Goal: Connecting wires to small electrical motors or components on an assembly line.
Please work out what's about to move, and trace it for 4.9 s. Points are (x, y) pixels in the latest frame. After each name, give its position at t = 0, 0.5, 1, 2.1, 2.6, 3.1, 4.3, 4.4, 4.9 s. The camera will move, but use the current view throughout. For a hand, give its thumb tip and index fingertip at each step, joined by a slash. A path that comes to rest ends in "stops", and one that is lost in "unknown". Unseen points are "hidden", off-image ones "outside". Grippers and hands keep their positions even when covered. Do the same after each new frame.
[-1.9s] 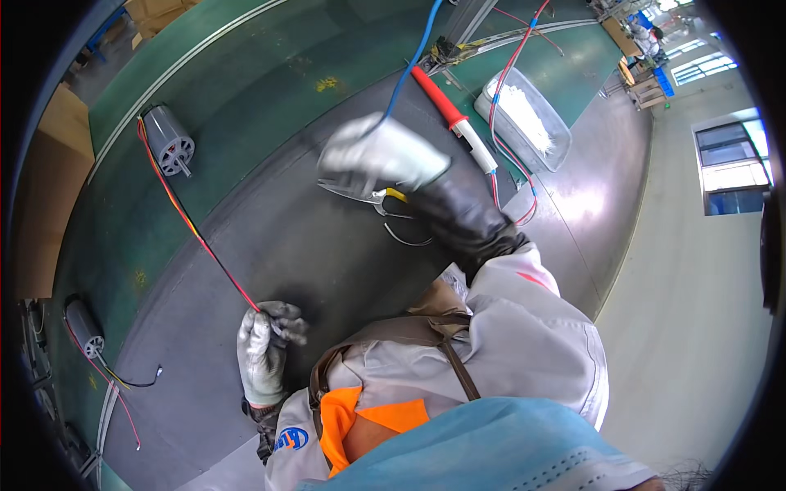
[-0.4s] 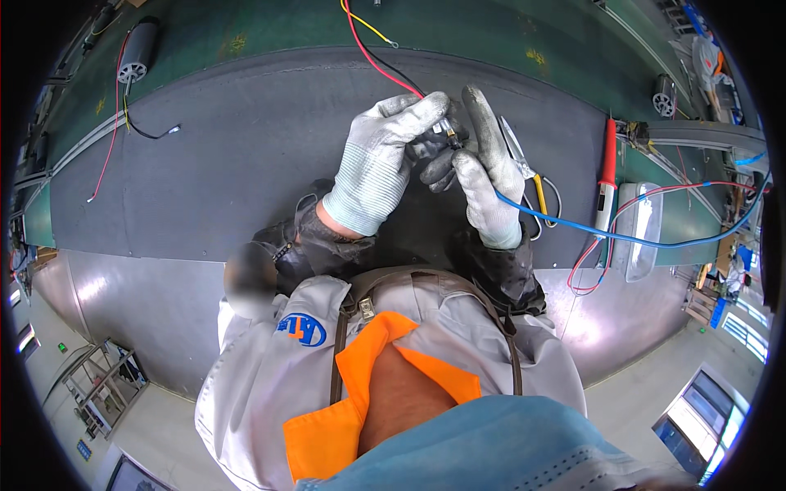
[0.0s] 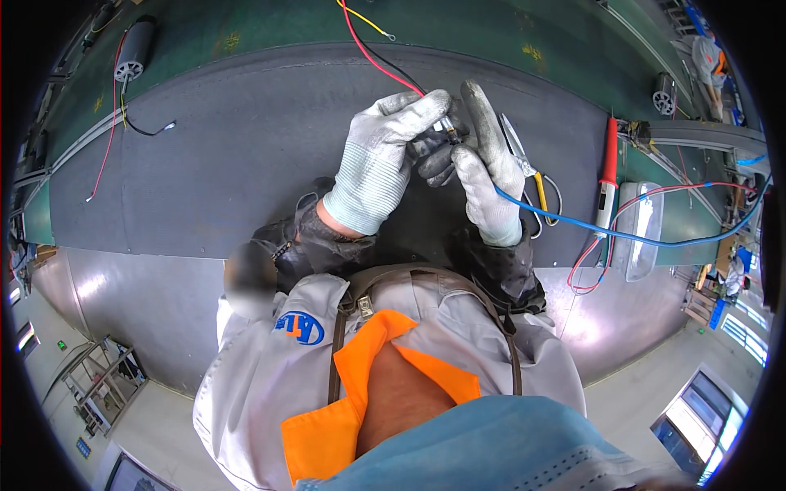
blue test cable with clip: (577, 225) (529, 150) (471, 144) (490, 268) (563, 210) hidden (522, 32) stops
red and white test probe: (609, 178) (609, 178) (533, 115) (515, 243) (487, 80) stops
scissors with yellow handle: (531, 172) (531, 172) (531, 172) (531, 172) (531, 172) (490, 239) (469, 113) stops
red and black motor lead wires: (378, 61) (269, 76) (234, 107) (290, 269) (217, 239) (260, 39) stops
gray cylindrical motor with wires: (664, 93) (664, 93) (664, 93) (664, 93) (664, 93) (664, 93) (430, 162) (424, 157) (410, 149)
left hand: (432, 99)/(451, 112) (334, 114)/(368, 113) (270, 150)/(297, 131) (342, 305)/(363, 300) (241, 309)/(228, 303) (471, 280)/(481, 241) (400, 111)/(402, 87) (396, 108)/(403, 84) (349, 96)/(371, 130)
right hand: (454, 156)/(471, 89) (375, 142)/(359, 88) (535, 148)/(545, 127) (520, 270)/(523, 251) (474, 232)/(462, 219) (470, 55)/(478, 45) (472, 240)/(433, 205) (476, 200)/(427, 160) (490, 213)/(470, 194)

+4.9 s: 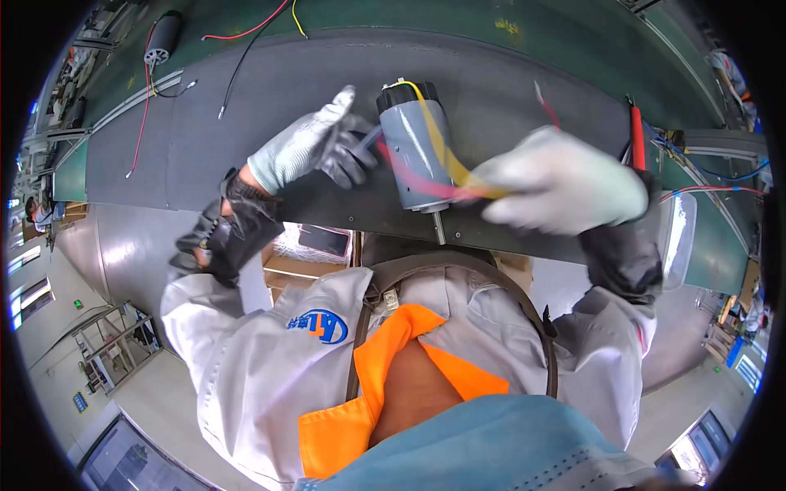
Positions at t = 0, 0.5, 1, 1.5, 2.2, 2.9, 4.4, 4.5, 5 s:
gray cylindrical motor with wires: (416, 147) (292, 182) (283, 258) (279, 259) (297, 257) (308, 238) (291, 236) (290, 238) (303, 248)
white zip tie: hidden hidden hidden (588, 86) (330, 226) (311, 203) (309, 171) (310, 172) (325, 174)
left hand: (356, 94)/(376, 128) (248, 147)/(252, 172) (238, 213)/(241, 233) (243, 212)/(239, 250) (250, 201)/(266, 239) (259, 187)/(272, 191) (268, 174)/(270, 172) (269, 174)/(269, 168) (292, 175)/(290, 158)
right hand: (495, 214)/(475, 195) (285, 316)/(269, 310) (566, 91)/(570, 85) (586, 97)/(586, 95) (318, 219)/(291, 218) (332, 209)/(306, 199) (291, 150)/(273, 124) (287, 148)/(272, 114) (300, 163)/(271, 141)

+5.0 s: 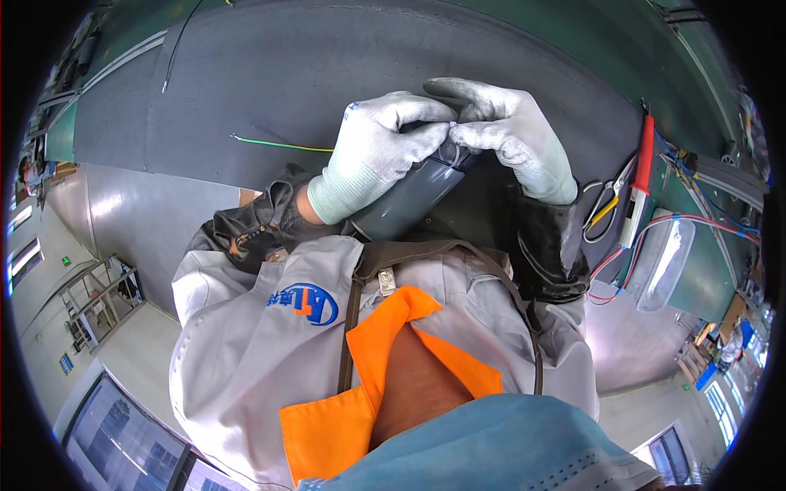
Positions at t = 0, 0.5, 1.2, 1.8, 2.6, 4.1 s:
scissors with yellow handle: (613, 193) (613, 193) (613, 193) (613, 193) (577, 216) (587, 174)
gray cylindrical motor with wires: (413, 191) (423, 173) (437, 187) (470, 197) (457, 194) (504, 8)
white zip tie: (453, 137) (477, 144) (468, 138) (505, 165) (484, 111) hidden
left hand: (440, 130)/(444, 114) (425, 143)/(429, 106) (437, 173)/(439, 155) (443, 180)/(465, 153) (470, 80)/(501, 85) outside
right hand: (458, 130)/(438, 88) (506, 138)/(506, 128) (514, 99)/(483, 102) (588, 162)/(592, 146) (553, 248)/(568, 210) (491, 44)/(496, 35)

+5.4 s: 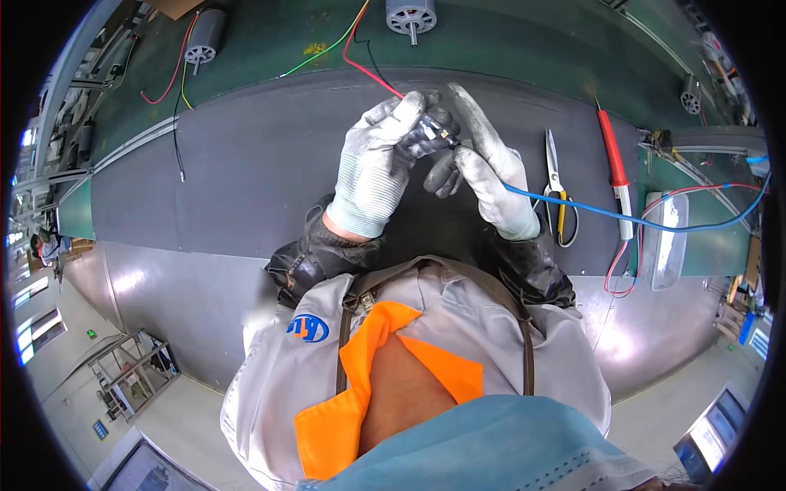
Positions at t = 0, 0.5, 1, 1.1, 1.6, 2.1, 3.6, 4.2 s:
blue test cable with clip: (602, 211) (609, 229) (604, 232) (605, 225) (615, 181) (613, 181) (598, 220) (591, 215)
left hand: (408, 101)/(429, 100) (446, 92)/(449, 98) (455, 93)/(454, 93) (458, 93)/(462, 96) (453, 100)/(467, 95) (468, 106)/(487, 113) (467, 109)/(467, 119) (466, 116)/(464, 124)
right hand: (461, 149)/(450, 97) (477, 154)/(475, 93) (473, 156)/(477, 93) (476, 154)/(482, 91) (506, 141)/(480, 91) (516, 134)/(493, 85) (498, 158)/(482, 99) (491, 157)/(475, 98)

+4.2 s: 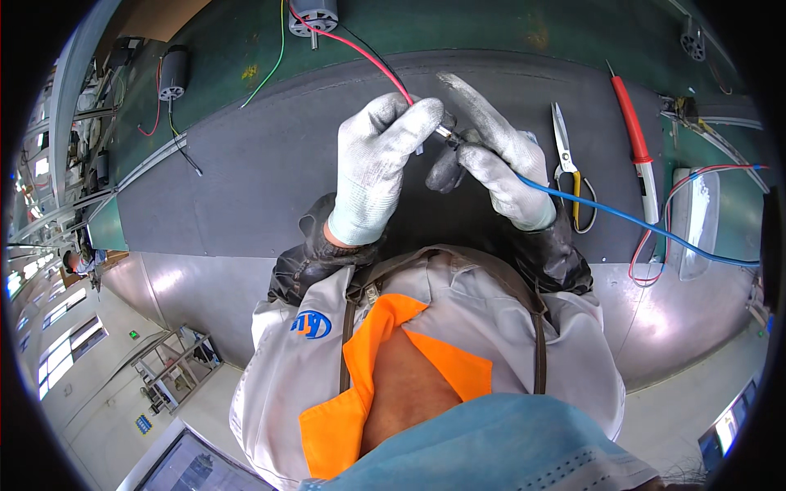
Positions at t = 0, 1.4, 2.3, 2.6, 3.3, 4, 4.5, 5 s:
blue test cable with clip: (602, 207) (577, 157) (578, 141) (608, 147) (712, 148) stops
red and white test probe: (640, 151) (643, 144) (424, 44) (621, 111) (645, 122) stops
gray cylindrical motor with wires: (693, 41) (693, 41) (693, 41) (693, 41) (693, 41) (671, 51) (511, 142) (463, 212)
left hand: (433, 108)/(436, 115) (371, 117)/(408, 104) (390, 133)/(410, 111) (401, 100)/(444, 104) (329, 133)/(315, 116) (580, 196)/(602, 172) (512, 82)/(493, 39) (400, 139)/(412, 117)
right hand: (467, 151)/(443, 84) (644, 188)/(656, 165) (454, 48)/(448, 27) (630, 143)/(637, 118) (591, 116)/(594, 89) (671, 23)/(676, 29) (511, 187)/(500, 148) (519, 204)/(502, 178)

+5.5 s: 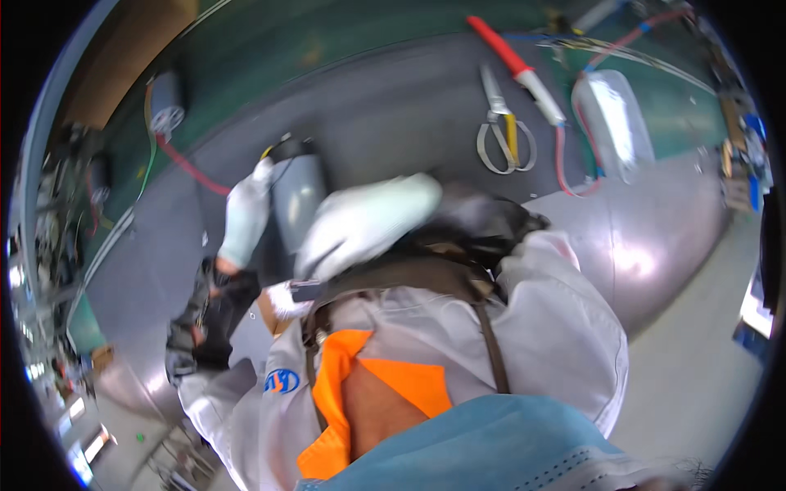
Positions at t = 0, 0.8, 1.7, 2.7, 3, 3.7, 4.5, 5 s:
gray cylindrical motor with wires: (297, 194) (341, 191) (312, 187) (317, 193) (318, 191) (334, 181) (348, 170) (360, 173)
white zip tie: hidden hidden (356, 149) (306, 153) (332, 146) (348, 147) (358, 111) (348, 145)
left hand: (268, 165)/(269, 186) (300, 169)/(301, 189) (297, 155)/(298, 195) (308, 159)/(314, 166) (321, 157)/(321, 155) (342, 159)/(335, 140) (361, 169)/(353, 159) (368, 190)/(363, 172)
right hand: (331, 283)/(311, 280) (619, 102)/(622, 104) (363, 156)/(342, 148) (337, 163)/(316, 156) (337, 131)/(320, 107) (357, 136)/(342, 126) (364, 85)/(350, 101) (309, 109)/(304, 119)

